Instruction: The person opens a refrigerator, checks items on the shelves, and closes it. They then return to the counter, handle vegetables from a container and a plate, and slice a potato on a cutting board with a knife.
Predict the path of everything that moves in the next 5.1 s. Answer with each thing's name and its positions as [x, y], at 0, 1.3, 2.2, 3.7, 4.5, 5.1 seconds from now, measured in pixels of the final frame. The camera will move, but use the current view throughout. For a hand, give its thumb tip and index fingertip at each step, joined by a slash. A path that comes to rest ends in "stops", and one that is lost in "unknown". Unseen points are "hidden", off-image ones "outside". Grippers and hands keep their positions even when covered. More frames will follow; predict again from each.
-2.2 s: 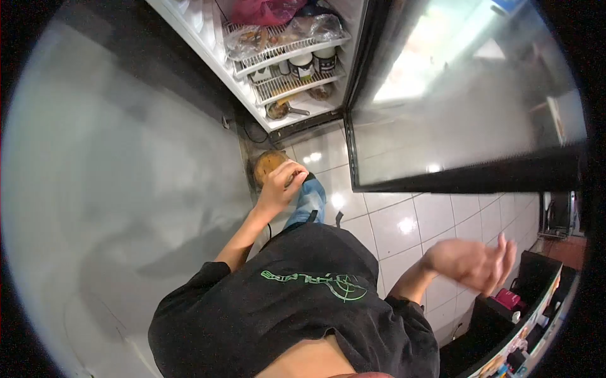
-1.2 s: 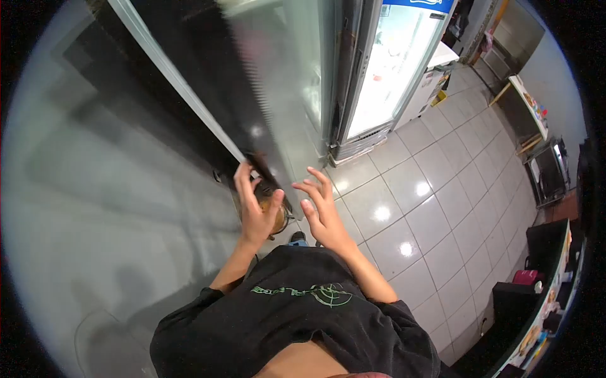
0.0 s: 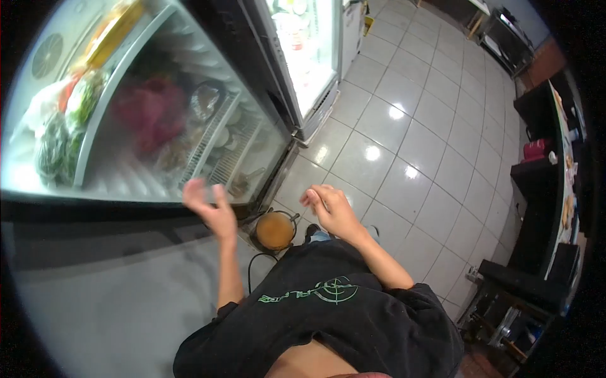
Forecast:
left hand: [217, 183]/[192, 179] [524, 93]/[522, 99] [539, 77]/[538, 80] [565, 109]/[565, 109] [566, 120]/[568, 119] [566, 118]/[567, 118]
right hand: [307, 198]/[304, 197] [517, 99]/[518, 91] [550, 96]/[549, 95] [568, 135]/[569, 139] stops

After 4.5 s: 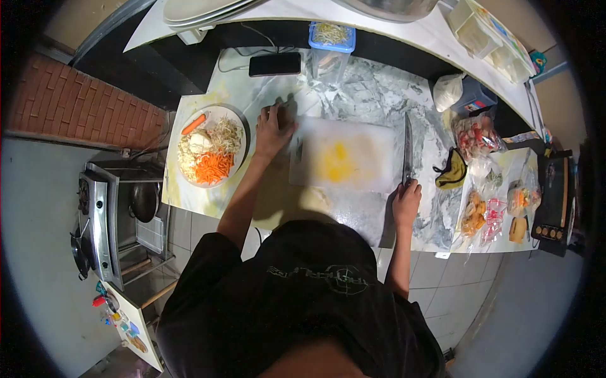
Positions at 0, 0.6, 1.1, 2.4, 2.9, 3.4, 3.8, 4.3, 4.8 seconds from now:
clear plastic container with blue lid: [331, 49] [331, 49] [331, 49] [329, 53] [335, 55] [352, 73] [355, 78] stops
left hand: [293, 123]/[279, 102] [294, 136]/[283, 117] [298, 32]/[293, 24] [314, 33]/[311, 37] [320, 39]/[318, 47] [338, 61]/[334, 69] [347, 67]/[332, 52] [357, 74]/[352, 45] [254, 110]/[243, 94]
right hand: [401, 186]/[410, 180] [400, 185]/[412, 178] [367, 90]/[367, 75] [347, 45]/[347, 42] [355, 43]/[361, 39] [378, 69]/[378, 57] [383, 76]/[383, 65] [375, 76]/[373, 60] [370, 130]/[370, 117]

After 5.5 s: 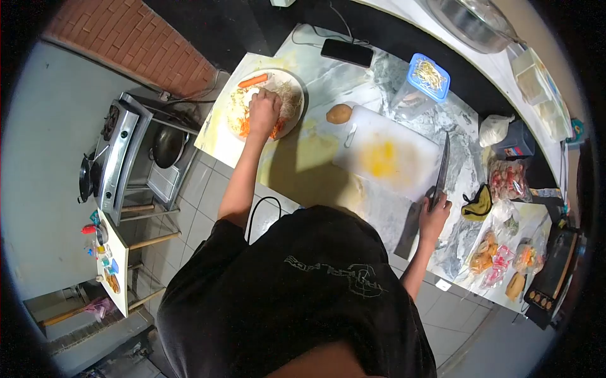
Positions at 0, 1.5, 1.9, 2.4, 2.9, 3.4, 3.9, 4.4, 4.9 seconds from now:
long kitchen knife: [442, 172] [433, 201] [404, 196] [413, 195] [403, 192] [395, 187] [394, 183] [395, 183] [403, 183]
left hand: [277, 99]/[276, 96] [392, 164]/[395, 158] [389, 157]/[389, 154] stops
right hand: [428, 198]/[441, 190] [424, 225]/[419, 223] [406, 226]/[398, 231] [410, 223]/[406, 231] [400, 219]/[395, 226] [397, 213]/[392, 222] [396, 210]/[394, 213] [396, 209]/[398, 207] [401, 211]/[402, 216]

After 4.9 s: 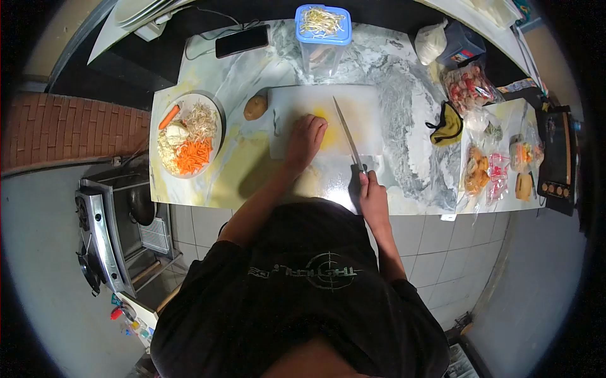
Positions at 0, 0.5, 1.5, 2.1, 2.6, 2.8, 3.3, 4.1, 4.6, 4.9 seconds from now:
long kitchen knife: [351, 144] [342, 141] [380, 140] [372, 133] [351, 129] [341, 127] [352, 128] [350, 126] [353, 137] [352, 147]
bean sprout: hidden hidden hidden hidden hidden hidden hidden [189, 126] [302, 117] [330, 123]
left hand: [326, 125]/[323, 122] [243, 124]/[240, 118] [319, 121]/[315, 117] [315, 15]/[322, 3] [192, 119]/[186, 111] [199, 127]/[193, 119] [211, 132]/[207, 131] [190, 130]/[190, 128] [301, 119]/[303, 117] [329, 125]/[331, 121]
right hand: [362, 173]/[366, 177] [356, 168]/[357, 175] [385, 167]/[380, 179] [378, 163]/[372, 174] [361, 159]/[356, 172] [353, 156]/[354, 170] [363, 159]/[360, 171] [363, 156]/[360, 171] [365, 166]/[362, 177] [366, 174]/[362, 182]

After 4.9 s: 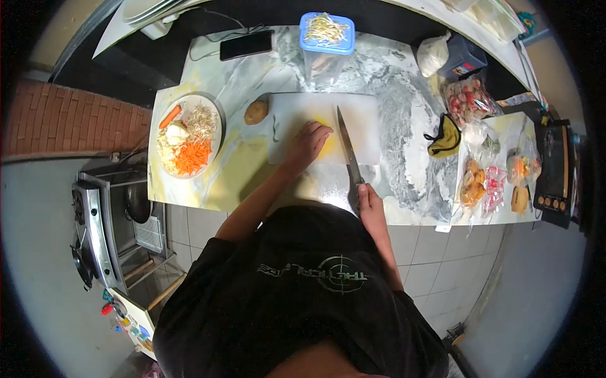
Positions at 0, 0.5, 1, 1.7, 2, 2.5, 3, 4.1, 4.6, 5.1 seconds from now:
long kitchen knife: [349, 156] [353, 159] [358, 157] [349, 154] [346, 154] [347, 154] [347, 156] [350, 151] [364, 155] [360, 155]
bean sprout: [329, 131] [327, 133] [327, 132] [330, 132] [331, 131] [331, 131] [332, 132] [328, 132] [322, 115] [312, 23]
left hand: [328, 133]/[330, 129] [327, 134]/[325, 131] [326, 136]/[328, 130] [332, 137]/[331, 132] [330, 135]/[329, 131] [328, 136]/[330, 130] [328, 135]/[331, 130] [326, 132]/[326, 129] [316, 114]/[316, 113] [311, 23]/[311, 17]
right hand: [363, 183]/[358, 191] [366, 182]/[364, 194] [369, 181]/[369, 190] [361, 182]/[362, 185] [359, 181]/[362, 186] [359, 182]/[362, 187] [359, 184]/[363, 191] [362, 180]/[367, 178] [372, 184]/[372, 193] [369, 185]/[367, 192]

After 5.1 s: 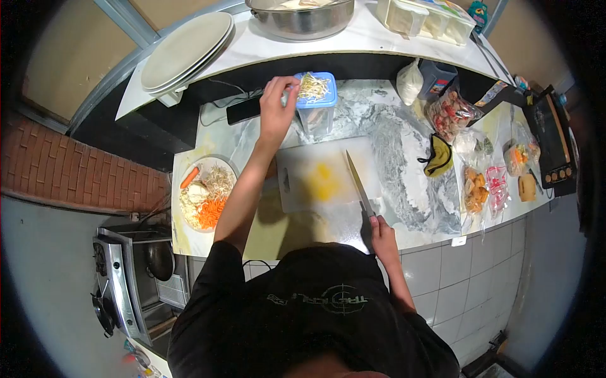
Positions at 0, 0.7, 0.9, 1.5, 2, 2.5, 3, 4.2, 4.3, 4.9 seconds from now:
long kitchen knife: [362, 191] [352, 193] [355, 186] [336, 183] [340, 185] [345, 185] [348, 187] [353, 194] stops
bean sprout: hidden hidden hidden hidden [211, 174] [204, 171] [274, 169] [334, 177] [335, 177] [337, 181]
left hand: [298, 86]/[296, 81] [300, 172]/[301, 165] [260, 171]/[259, 163] [211, 175]/[210, 172] [214, 172]/[213, 172] [206, 171]/[202, 166] [269, 174]/[269, 167] [335, 178]/[333, 176] stops
right hand: [374, 215]/[374, 222] [367, 213]/[368, 217] [368, 208]/[370, 213] [351, 204]/[354, 212] [357, 207]/[358, 213] [360, 206]/[361, 214] [364, 208]/[363, 213] [366, 217]/[367, 221] stops

